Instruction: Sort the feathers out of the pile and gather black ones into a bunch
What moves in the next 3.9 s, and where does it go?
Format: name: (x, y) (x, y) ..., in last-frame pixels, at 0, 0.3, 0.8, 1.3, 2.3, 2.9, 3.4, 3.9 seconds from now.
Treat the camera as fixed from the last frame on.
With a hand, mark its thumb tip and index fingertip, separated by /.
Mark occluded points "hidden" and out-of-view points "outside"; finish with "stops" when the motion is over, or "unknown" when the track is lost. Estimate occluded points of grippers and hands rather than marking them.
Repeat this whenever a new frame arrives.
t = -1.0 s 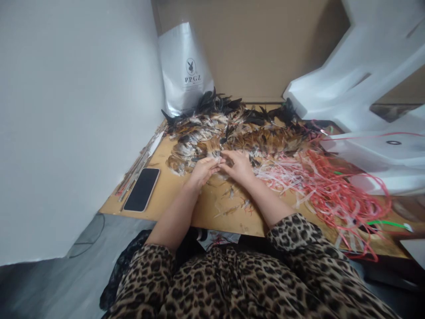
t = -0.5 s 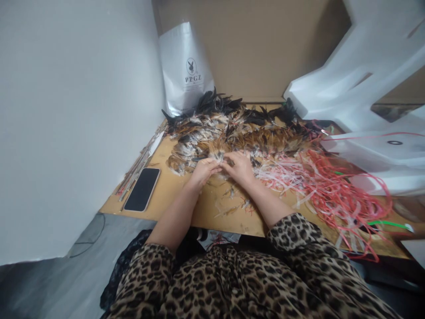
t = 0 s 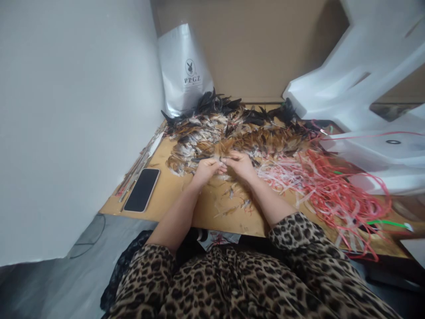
bunch of brown and white feathers: (222, 152) (220, 153) (222, 156) (204, 147) (218, 153) (220, 153) stops
left hand: (224, 163)/(225, 166) (224, 163)/(225, 166) (222, 162)/(222, 167) (206, 151)/(208, 151) (220, 159)/(222, 162) (224, 161)/(224, 164) stops
right hand: (222, 160)/(226, 164) (222, 159)/(224, 162) (228, 152)/(229, 156) (224, 162)/(223, 163) stops

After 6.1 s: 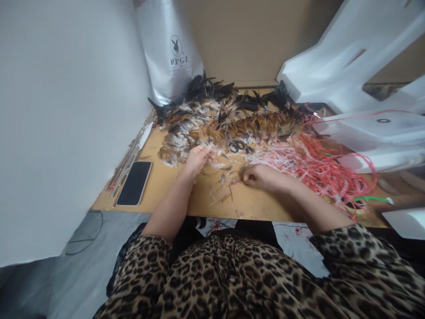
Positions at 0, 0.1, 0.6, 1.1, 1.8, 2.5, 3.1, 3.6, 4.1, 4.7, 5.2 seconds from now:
bunch of brown and white feathers: (210, 144) (210, 143) (211, 141) (204, 138) (208, 141) (201, 138) (209, 139) (218, 148) (216, 148) (218, 147) (219, 149)
thin brown feather: hidden (241, 171) (227, 158) (221, 152) (216, 154) (220, 156) (223, 153) (225, 152) (229, 147) hidden hidden
left hand: (212, 146)/(213, 148) (212, 147)/(213, 148) (212, 148)/(216, 146) (209, 144)/(212, 145) (212, 146)/(214, 146) (206, 144)/(207, 143) (212, 148)/(213, 149) (219, 156)/(222, 159) (217, 155)/(219, 157) (216, 155)/(218, 157) (220, 156)/(222, 158)

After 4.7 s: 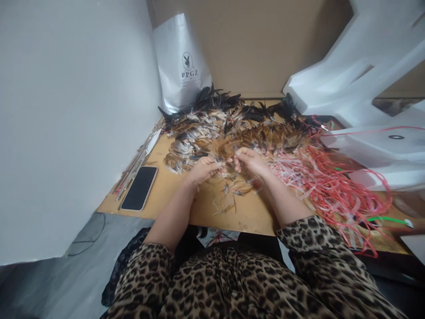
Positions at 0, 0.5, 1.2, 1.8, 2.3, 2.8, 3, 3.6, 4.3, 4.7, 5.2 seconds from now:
bunch of brown and white feathers: (223, 157) (225, 159) (223, 157) (224, 167) (237, 162) (223, 164) (229, 169) (223, 162) (227, 154) (226, 165) (226, 156)
left hand: (222, 165)/(223, 167) (225, 166)/(227, 168) (224, 164)/(223, 169) (229, 176)/(225, 181) (234, 170)/(230, 175) (223, 167)/(224, 170) (229, 175)/(227, 180) (221, 161)/(221, 166) (227, 162)/(225, 168) (227, 173)/(224, 178) (226, 168)/(225, 170)
right hand: (235, 153)/(237, 157) (233, 156)/(235, 157) (231, 156)/(232, 159) (223, 168)/(224, 171) (227, 164)/(232, 166) (225, 169)/(224, 173) (229, 166)/(228, 169) (224, 167)/(225, 171) (229, 162)/(230, 166) (226, 168)/(226, 171) (227, 164)/(230, 162)

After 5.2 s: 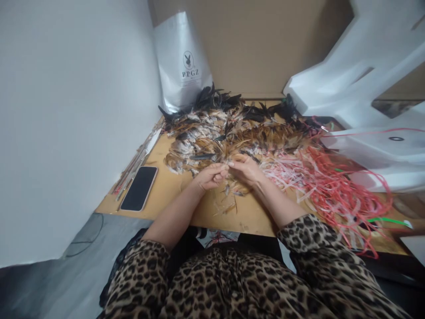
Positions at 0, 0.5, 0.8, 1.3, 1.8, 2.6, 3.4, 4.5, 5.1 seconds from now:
bunch of brown and white feathers: (227, 157) (231, 157) (229, 158) (229, 159) (229, 164) (228, 165) stops

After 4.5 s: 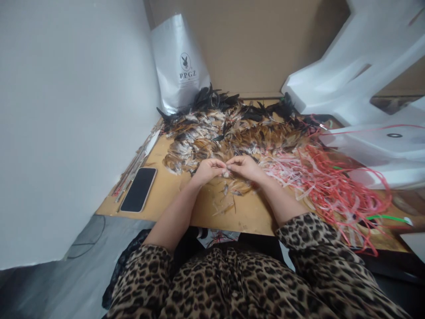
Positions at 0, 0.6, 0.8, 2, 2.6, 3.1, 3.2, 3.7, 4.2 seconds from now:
left hand: (227, 171)/(225, 168) (224, 167)/(226, 167) (225, 167)/(227, 168) (222, 167)/(224, 168) (223, 168)/(224, 167) (222, 166)/(224, 166) stops
right hand: (228, 167)/(225, 167) (228, 167)/(226, 167) (228, 169)/(226, 169) (227, 168)/(225, 168) (228, 167)/(227, 168) (227, 166)/(225, 164) (227, 166)/(225, 165) (227, 164)/(226, 163) (235, 159)/(233, 159)

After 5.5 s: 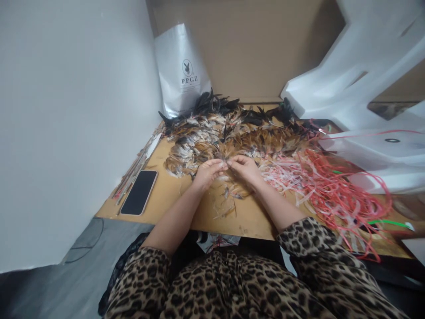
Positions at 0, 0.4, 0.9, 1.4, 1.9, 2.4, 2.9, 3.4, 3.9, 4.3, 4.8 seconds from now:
bunch of brown and white feathers: (225, 161) (226, 162) (227, 162) (226, 162) (225, 160) (225, 160) (226, 160) (228, 161) (227, 162) (227, 160) (239, 151)
left hand: (224, 165)/(223, 162) (227, 168)/(223, 166) (228, 169)/(224, 168) (227, 167)/(224, 167) (228, 167)/(224, 168) (230, 171)/(225, 170) (229, 169)/(226, 171) (228, 169)/(225, 170) (230, 172)/(227, 173) (228, 170)/(225, 170) (221, 162)/(221, 163)
right hand: (229, 161)/(229, 163) (229, 165)/(233, 168) (229, 167)/(232, 168) (229, 168)/(233, 169) (226, 166)/(227, 165) (228, 165)/(229, 166) (229, 163)/(230, 166) (229, 166)/(231, 168) (230, 167)/(230, 169) (227, 167)/(232, 170) (242, 154)/(246, 160)

